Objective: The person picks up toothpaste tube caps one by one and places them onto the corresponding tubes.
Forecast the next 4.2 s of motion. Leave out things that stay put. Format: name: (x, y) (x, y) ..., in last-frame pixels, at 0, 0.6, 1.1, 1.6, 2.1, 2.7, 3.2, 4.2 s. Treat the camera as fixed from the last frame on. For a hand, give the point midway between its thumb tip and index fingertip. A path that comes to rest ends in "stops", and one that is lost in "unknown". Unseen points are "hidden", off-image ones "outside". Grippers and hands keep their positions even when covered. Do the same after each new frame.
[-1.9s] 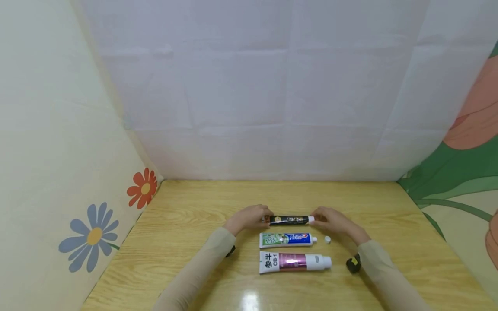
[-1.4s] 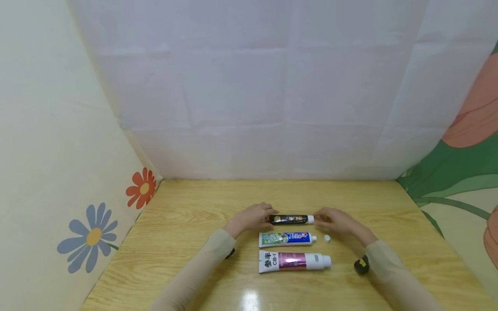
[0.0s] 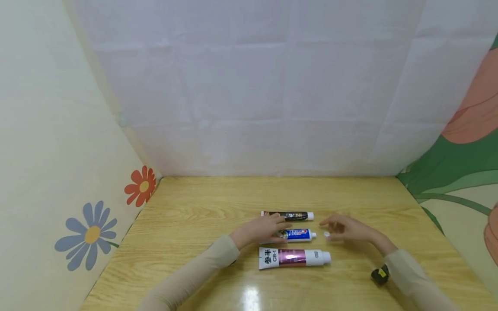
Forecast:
blue and green toothpaste tube: (286, 236) (285, 235) (285, 235) (285, 235) (285, 235) (286, 233) (285, 229) (284, 217)
small white toothpaste cap: (327, 234) (327, 234) (326, 234) (326, 234) (324, 233) (322, 231) (320, 226) (316, 213)
left hand: (281, 235) (279, 239) (275, 238) (275, 237) (274, 235) (274, 232) (273, 229) (270, 218)
right hand: (316, 231) (317, 234) (317, 237) (316, 237) (314, 235) (312, 233) (310, 229) (305, 215)

